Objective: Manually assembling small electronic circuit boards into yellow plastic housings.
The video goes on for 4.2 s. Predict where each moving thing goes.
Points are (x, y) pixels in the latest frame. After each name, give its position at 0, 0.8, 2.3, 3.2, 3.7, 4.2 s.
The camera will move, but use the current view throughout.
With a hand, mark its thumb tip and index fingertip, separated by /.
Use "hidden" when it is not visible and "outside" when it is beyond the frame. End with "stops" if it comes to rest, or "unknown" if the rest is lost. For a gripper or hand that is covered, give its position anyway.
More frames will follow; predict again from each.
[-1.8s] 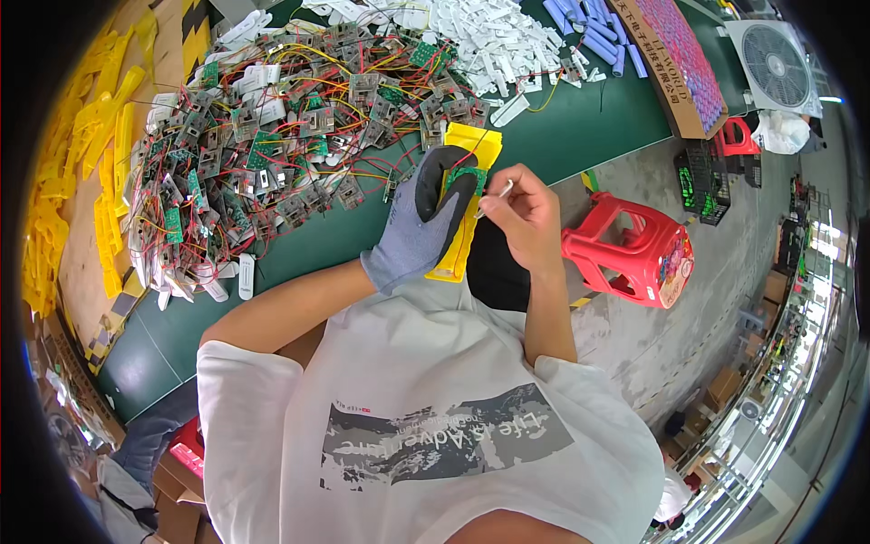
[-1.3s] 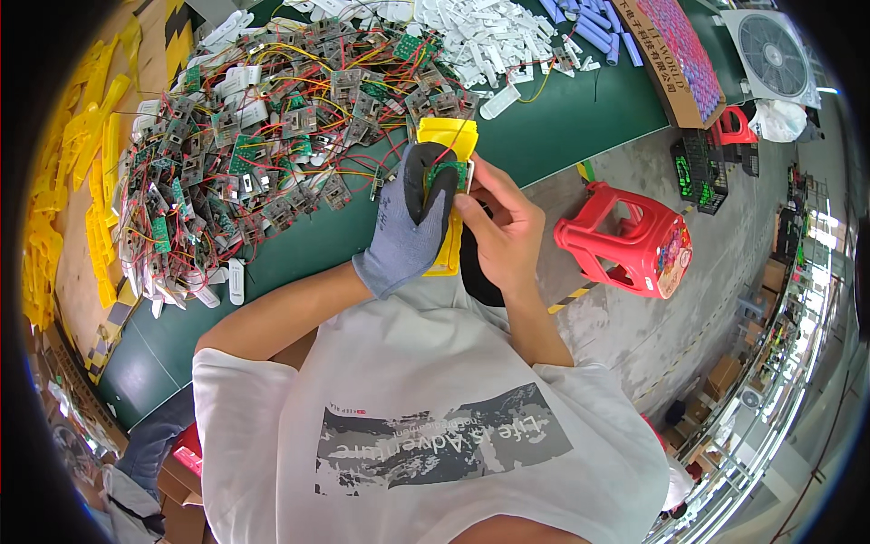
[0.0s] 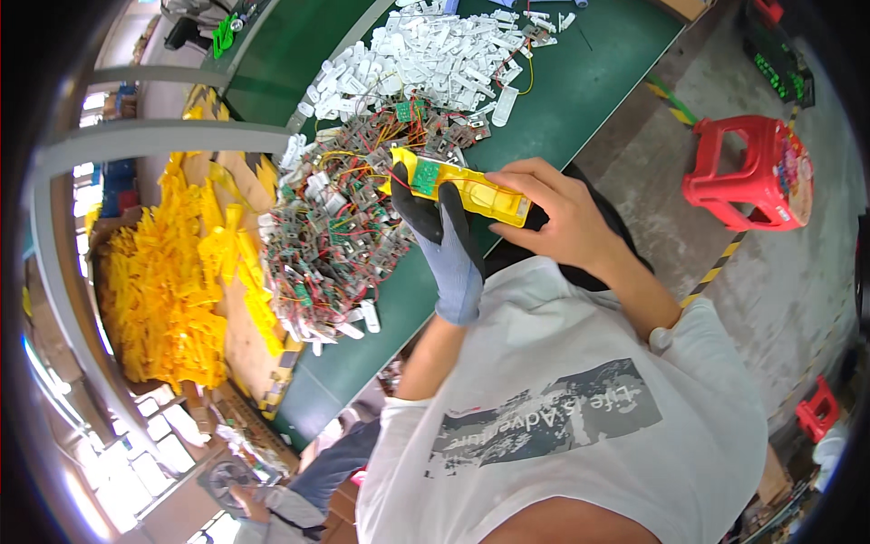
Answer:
yellow plastic housing: (459, 188) (468, 196) (433, 202) (487, 214) (476, 225) (478, 220)
purple cylindrical battery: hidden hidden outside (532, 167) (490, 216) (496, 212)
left hand: (444, 188)/(404, 169) (473, 213)/(469, 177) (400, 236)/(400, 231) (478, 235)/(469, 225) (474, 240)/(465, 227) (478, 243)/(469, 226)
right hand: (504, 230)/(495, 176) (508, 215)/(492, 175) outside (540, 165)/(541, 135) (507, 220)/(484, 213) (512, 215)/(489, 216)

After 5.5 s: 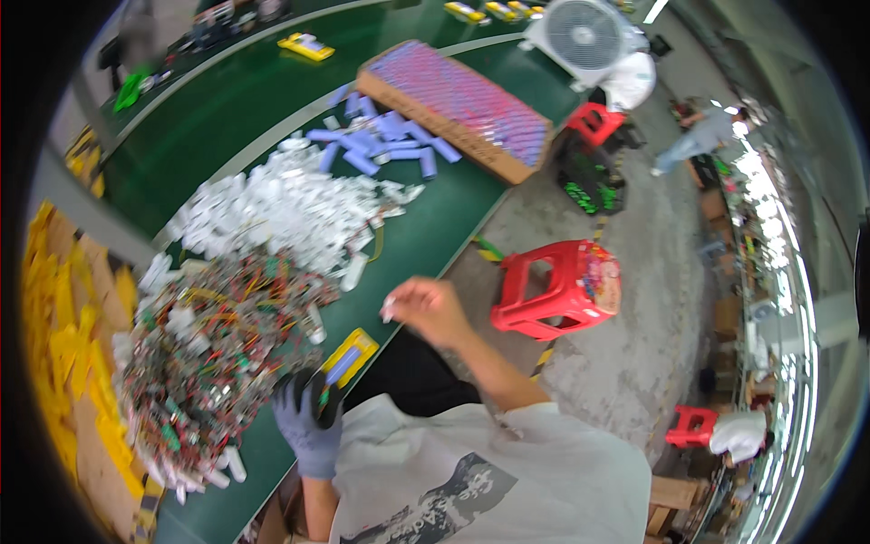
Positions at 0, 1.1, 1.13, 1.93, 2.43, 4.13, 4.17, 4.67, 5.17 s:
yellow plastic housing: (337, 367) (329, 370) (323, 372) (303, 379) (302, 144) (258, 97) stops
purple cylindrical battery: (343, 364) (353, 359) (352, 358) (352, 368) (386, 155) hidden hidden hidden hidden
small white plastic strip: (389, 309) (375, 332) (375, 333) (373, 348) hidden hidden hidden hidden hidden
yellow plastic housing: hidden hidden hidden hidden hidden (263, 417) (284, 411) (284, 385) (248, 399)
green circuit board with wires and white tab: (353, 272) (353, 272) (353, 272) (353, 272) (353, 272) (332, 276) (334, 276) (402, 179) (342, 347)
left hand: (328, 393)/(318, 378) (341, 388)/(328, 370) (339, 387)/(326, 370) (339, 397)/(326, 378) (347, 398)/(326, 369) (260, 462)/(260, 431) (293, 451)/(293, 422) (305, 375)/(295, 355) (274, 378)/(257, 364)
right hand: (389, 311)/(387, 302) (376, 329)/(373, 325) (375, 329)/(373, 326) (382, 360)/(350, 344) (399, 190)/(397, 154) (344, 286)/(336, 267) (343, 285)/(335, 266) (392, 188)/(386, 180) (346, 352)/(338, 335)

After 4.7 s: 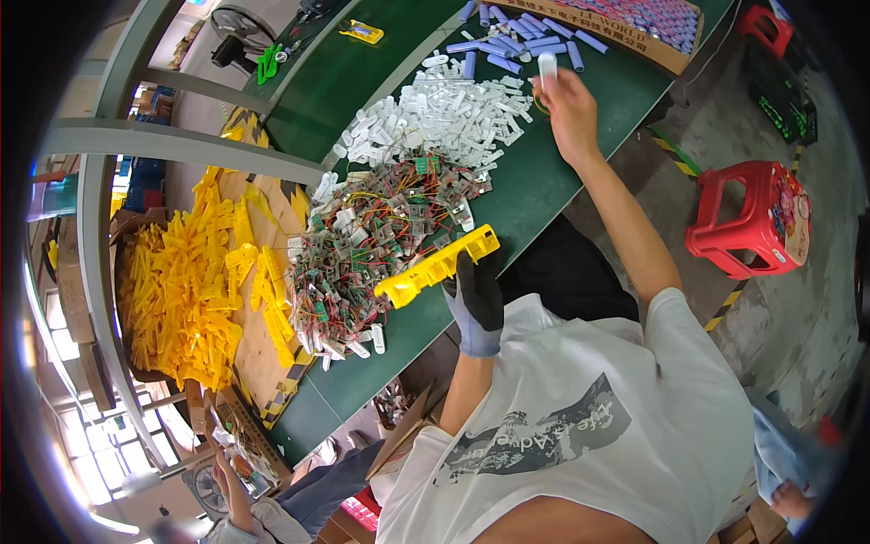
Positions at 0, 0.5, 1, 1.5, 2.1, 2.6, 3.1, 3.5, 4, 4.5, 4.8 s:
yellow plastic housing: (438, 267) (398, 275) (417, 293) (378, 281) (356, 282) (377, 279) (384, 270) (436, 267) (450, 263) (456, 263) (448, 263)
green circuit board with wires and white tab: (548, 71) (475, 228) (481, 247) (498, 263) (506, 268) (499, 232) (478, 241) (431, 240) stops
left hand: (459, 259)/(454, 241) (424, 257)/(413, 246) (441, 277)/(415, 260) (403, 271)/(358, 266) (373, 277)/(346, 268) (389, 277)/(368, 266) (404, 277)/(376, 255) (431, 279)/(425, 243) (428, 260)/(444, 247) (437, 259)/(451, 251) (428, 260)/(441, 250)
right hand: (546, 82)/(541, 75) (488, 237)/(483, 219) (476, 259)/(480, 241) (487, 280)/(501, 269) (509, 293)/(496, 264) (505, 259)/(500, 220) (491, 227)/(473, 224) (429, 220)/(431, 215) (433, 227)/(440, 221) (438, 229)/(443, 224) (448, 245)/(436, 237)

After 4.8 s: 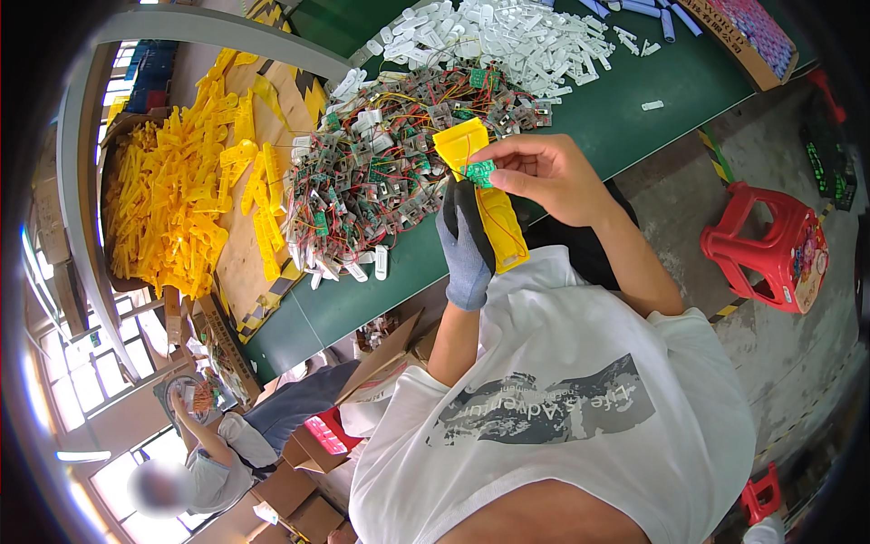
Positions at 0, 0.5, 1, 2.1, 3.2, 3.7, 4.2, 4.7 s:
yellow plastic housing: (484, 196) (486, 196) (491, 197) (493, 204) (476, 206) (524, 219) (526, 212) (536, 202)
green circuit board with wires and white tab: (480, 173) (482, 173) (487, 175) (490, 180) (448, 198) hidden hidden hidden
left hand: (462, 187)/(478, 179) (470, 188)/(482, 179) (474, 188)/(486, 179) (473, 193)/(477, 179) (423, 208)/(437, 193) (513, 240)/(515, 208) (499, 229)/(496, 215) (513, 218)/(506, 206)
right hand: (495, 176)/(480, 164) (500, 167)/(498, 166) (508, 173)/(517, 179) (506, 180)/(513, 190) (512, 233)/(507, 189) (533, 238)/(506, 178) (546, 229)/(527, 191) (562, 215)/(543, 182)

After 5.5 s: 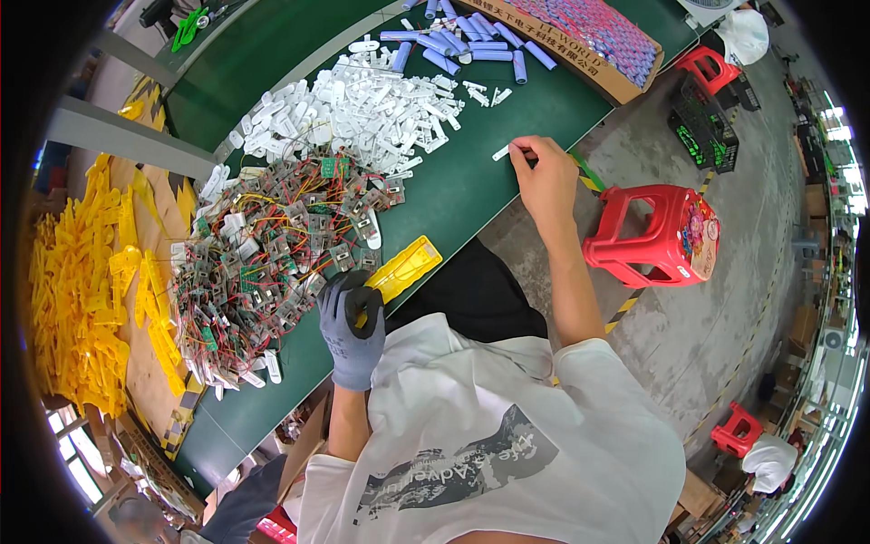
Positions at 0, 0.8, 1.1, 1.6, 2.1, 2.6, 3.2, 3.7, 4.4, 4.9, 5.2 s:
yellow plastic housing: (394, 275) (393, 276) (396, 274) (400, 272) (392, 269) (392, 272) (420, 269) stops
small white plastic strip: (502, 152) (438, 243) (427, 249) (424, 246) (427, 245) (426, 247) (460, 259) (456, 266) (459, 266) (451, 262) (447, 259)
left hand: (373, 297)/(368, 293) (377, 296)/(371, 290) (385, 295)/(378, 287) (384, 296)/(378, 289) (372, 297)/(365, 289) (372, 299)/(366, 291) (392, 288)/(393, 274) stops
right hand: (514, 150)/(518, 147) (443, 226)/(449, 220) (431, 234)/(432, 227) (434, 248)/(418, 236) outside outside outside outside outside (531, 59)/(525, 58) (512, 74)/(534, 61)

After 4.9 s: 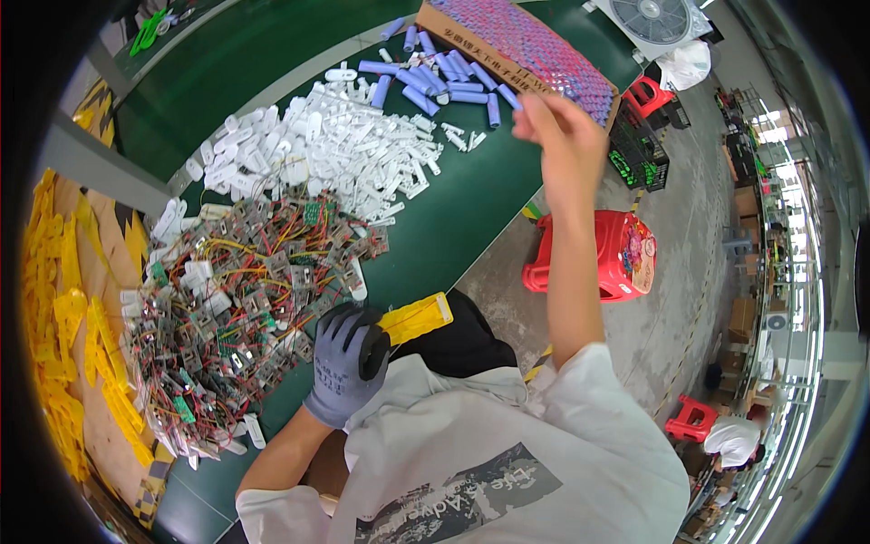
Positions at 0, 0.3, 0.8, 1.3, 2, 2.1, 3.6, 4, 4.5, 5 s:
yellow plastic housing: (405, 322) (406, 320) (403, 319) (396, 320) (405, 317) (405, 321) (356, 328) (376, 344) stops
green circuit board with wires and white tab: hidden hidden hidden hidden hidden hidden (349, 305) (373, 325) stops
small white plastic strip: (444, 307) (445, 304) (442, 304) (443, 304) (444, 304) (444, 304) (388, 385) (383, 403) stops
purple cylindrical battery: (493, 110) (492, 97) (483, 194) (414, 309) (418, 311) (420, 313) (374, 359) (376, 376) (378, 371) hidden
small white plastic clip: hidden hidden hidden hidden hidden hidden hidden (274, 143) (271, 127) (405, 341)
left hand: (378, 344)/(377, 328) (378, 339)/(378, 325) (373, 337)/(376, 325) (382, 334)/(379, 322) (396, 340)/(391, 315) (397, 341)/(393, 315) (361, 332)/(322, 289) (384, 347)/(350, 281) (381, 330)/(367, 293) (376, 329)/(368, 305)
right hand: (535, 113)/(525, 109) (480, 112)/(499, 99) (484, 205)/(472, 179) (431, 313)/(408, 303) (441, 326)/(416, 305) (456, 303)/(440, 266) (424, 335)/(418, 282) (286, 151)/(275, 136) (275, 147)/(282, 136) (399, 344)/(398, 344)

